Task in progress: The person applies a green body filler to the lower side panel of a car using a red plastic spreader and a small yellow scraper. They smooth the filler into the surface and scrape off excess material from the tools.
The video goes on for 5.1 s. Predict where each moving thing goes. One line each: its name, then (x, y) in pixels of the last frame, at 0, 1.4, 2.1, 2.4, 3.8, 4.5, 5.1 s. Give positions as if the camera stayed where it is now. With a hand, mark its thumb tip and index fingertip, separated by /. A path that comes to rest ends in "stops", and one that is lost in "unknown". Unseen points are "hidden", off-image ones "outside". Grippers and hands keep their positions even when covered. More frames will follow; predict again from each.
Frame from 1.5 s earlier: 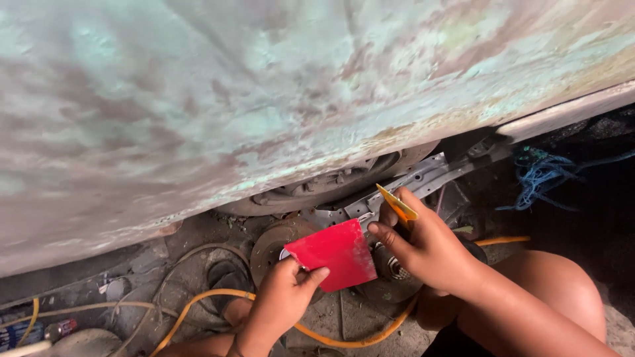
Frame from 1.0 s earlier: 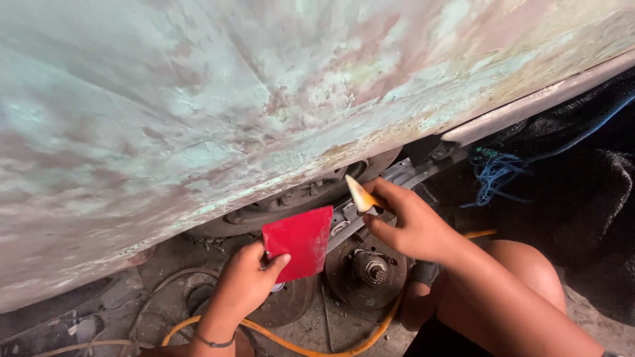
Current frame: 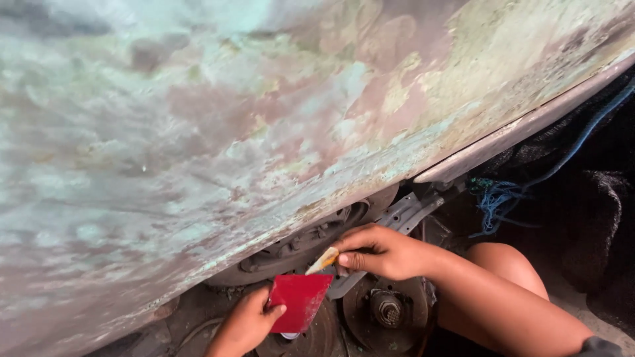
red plastic spreader: (298, 300) hidden hidden (328, 317) (327, 317) (328, 324) (329, 326)
small yellow scraper: (323, 261) (411, 137) (408, 142) (385, 156) (348, 174) (337, 180) (329, 185)
right hand: (340, 260)/(327, 264) (425, 134)/(434, 135) (416, 138)/(428, 142) (396, 153)/(410, 158) (349, 168)/(369, 172) (345, 170)/(362, 183) (336, 175)/(347, 181)

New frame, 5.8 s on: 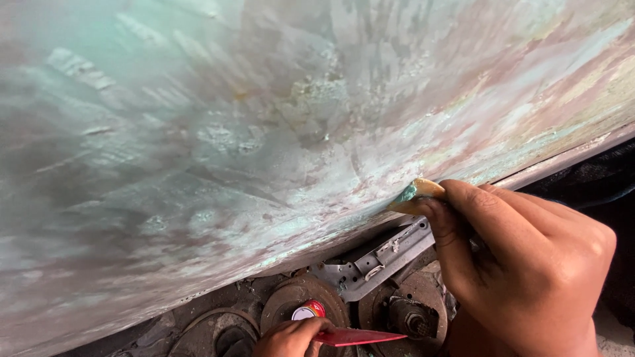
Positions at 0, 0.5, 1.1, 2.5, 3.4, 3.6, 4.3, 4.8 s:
red plastic spreader: (357, 337) (356, 341) (356, 342) (350, 353) outside outside outside outside
small yellow scraper: (417, 196) (412, 199) (402, 203) (379, 200) (355, 206) (351, 208) (321, 223) (310, 230)
left hand: (313, 348)/(330, 326) (311, 352)/(327, 328) (311, 355)/(327, 330) outside/(322, 347) outside outside outside outside/(309, 352)
right hand: (426, 187)/(440, 188) (422, 189)/(438, 192) (410, 193)/(425, 195) (395, 196)/(404, 197) (373, 204)/(379, 206) (368, 207)/(377, 209) (340, 224)/(345, 220) (328, 228)/(333, 227)

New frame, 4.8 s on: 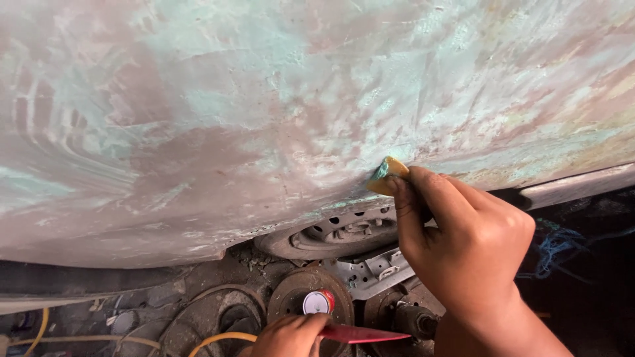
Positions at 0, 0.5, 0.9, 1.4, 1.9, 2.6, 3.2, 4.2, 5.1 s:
red plastic spreader: (359, 335) (347, 314) (369, 303) (348, 266) (339, 263) (333, 264) (326, 273) (333, 281) (316, 269)
small yellow scraper: (388, 176) (324, 209) (379, 244) (488, 237) (439, 253) (411, 243) (403, 241) (401, 235) (433, 226)
left hand: (314, 343)/(326, 323) (327, 323)/(337, 314) (336, 309)/(346, 306) (344, 290)/(336, 265) (349, 280)/(344, 263) (343, 279)/(338, 261) (343, 285)/(339, 272) (346, 288)/(347, 276) (324, 283)/(321, 271)
right hand: (404, 175)/(409, 175) (333, 214)/(342, 208) (392, 247)/(392, 236) (505, 255)/(487, 246) (458, 262)/(442, 245) (431, 245)/(416, 235) (423, 244)/(408, 232) (423, 240)/(406, 228) (451, 238)/(441, 226)

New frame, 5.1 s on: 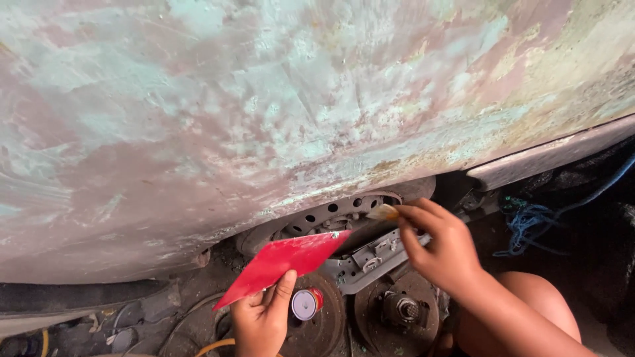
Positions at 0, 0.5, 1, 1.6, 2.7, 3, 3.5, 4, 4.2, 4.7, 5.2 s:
red plastic spreader: (283, 264) (295, 252) (293, 254) (297, 252) (299, 256) (302, 253) (304, 257) (307, 263) stops
small yellow scraper: (385, 212) (476, 140) (437, 149) (438, 145) (434, 148) (431, 149) (425, 150) (421, 153) (419, 154) (413, 155) (409, 155)
left hand: (290, 276)/(288, 265) (300, 263)/(302, 253) (296, 254)/(300, 248) (297, 256)/(301, 247) (302, 256)/(304, 249) (298, 260)/(305, 248) (303, 266)/(303, 253) (298, 293)/(303, 258) (302, 301)/(305, 258) (297, 293)/(303, 258) (301, 299)/(304, 255)
right hand: (401, 221)/(393, 211) (486, 148)/(484, 151) (446, 147)/(462, 162) (448, 143)/(459, 157) (443, 145)/(455, 161) (439, 146)/(454, 166) (431, 146)/(449, 165) (432, 150)/(440, 159) (431, 149)/(439, 162) (423, 153)/(431, 163) (417, 152)/(427, 167)

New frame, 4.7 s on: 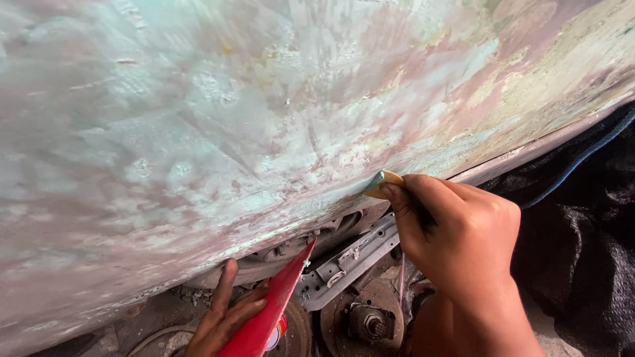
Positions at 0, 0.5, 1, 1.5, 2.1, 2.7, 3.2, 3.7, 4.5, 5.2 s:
red plastic spreader: (268, 309) (266, 310) (263, 313) (257, 314) (260, 317) (261, 318) (260, 322) (260, 321) (256, 325) (251, 331)
small yellow scraper: (382, 184) (377, 185) (371, 187) (366, 189) (362, 190) (356, 194) (350, 195) (343, 198) (333, 203) (326, 205)
left hand: (257, 345)/(262, 300) (261, 356)/(262, 299) (259, 356)/(261, 301) outside/(254, 302) outside/(260, 305) outside/(257, 306) outside/(257, 304) (246, 347)/(251, 299) outside/(252, 313) outside/(247, 317)
right hand: (393, 182)/(402, 193) (386, 182)/(398, 198) (381, 184)/(392, 202) (381, 194)/(388, 199) (378, 192)/(383, 197) (371, 197)/(376, 206) (367, 197)/(370, 202) (358, 200)/(362, 209) (347, 204)/(351, 211) (342, 205)/(344, 213)

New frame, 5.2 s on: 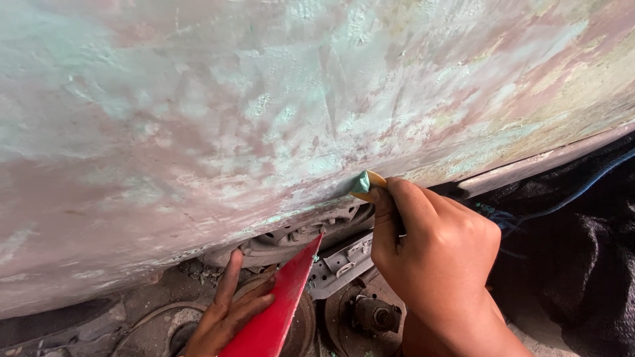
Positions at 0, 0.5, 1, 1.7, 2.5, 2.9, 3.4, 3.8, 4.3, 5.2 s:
red plastic spreader: (275, 305) (272, 306) (268, 310) (266, 312) (264, 314) (263, 315) (262, 314) (261, 312) (263, 309) (265, 302)
small yellow scraper: (368, 185) (363, 186) (357, 188) (351, 190) (346, 192) (343, 191) (340, 192) (338, 193) (331, 195) (321, 199)
left hand: outside/(272, 292) outside/(267, 298) outside/(262, 301) outside/(260, 306) outside/(258, 307) outside/(259, 307) outside/(259, 306) outside/(258, 307) outside/(258, 292) (263, 344)/(263, 287)
right hand: (385, 187)/(386, 195) (379, 189)/(381, 200) (373, 187)/(375, 201) (366, 190)/(372, 204) (361, 192)/(363, 199) (358, 190)/(362, 204) (353, 189)/(359, 203) (353, 192)/(359, 206) (345, 194)/(349, 202) (332, 200)/(341, 213)

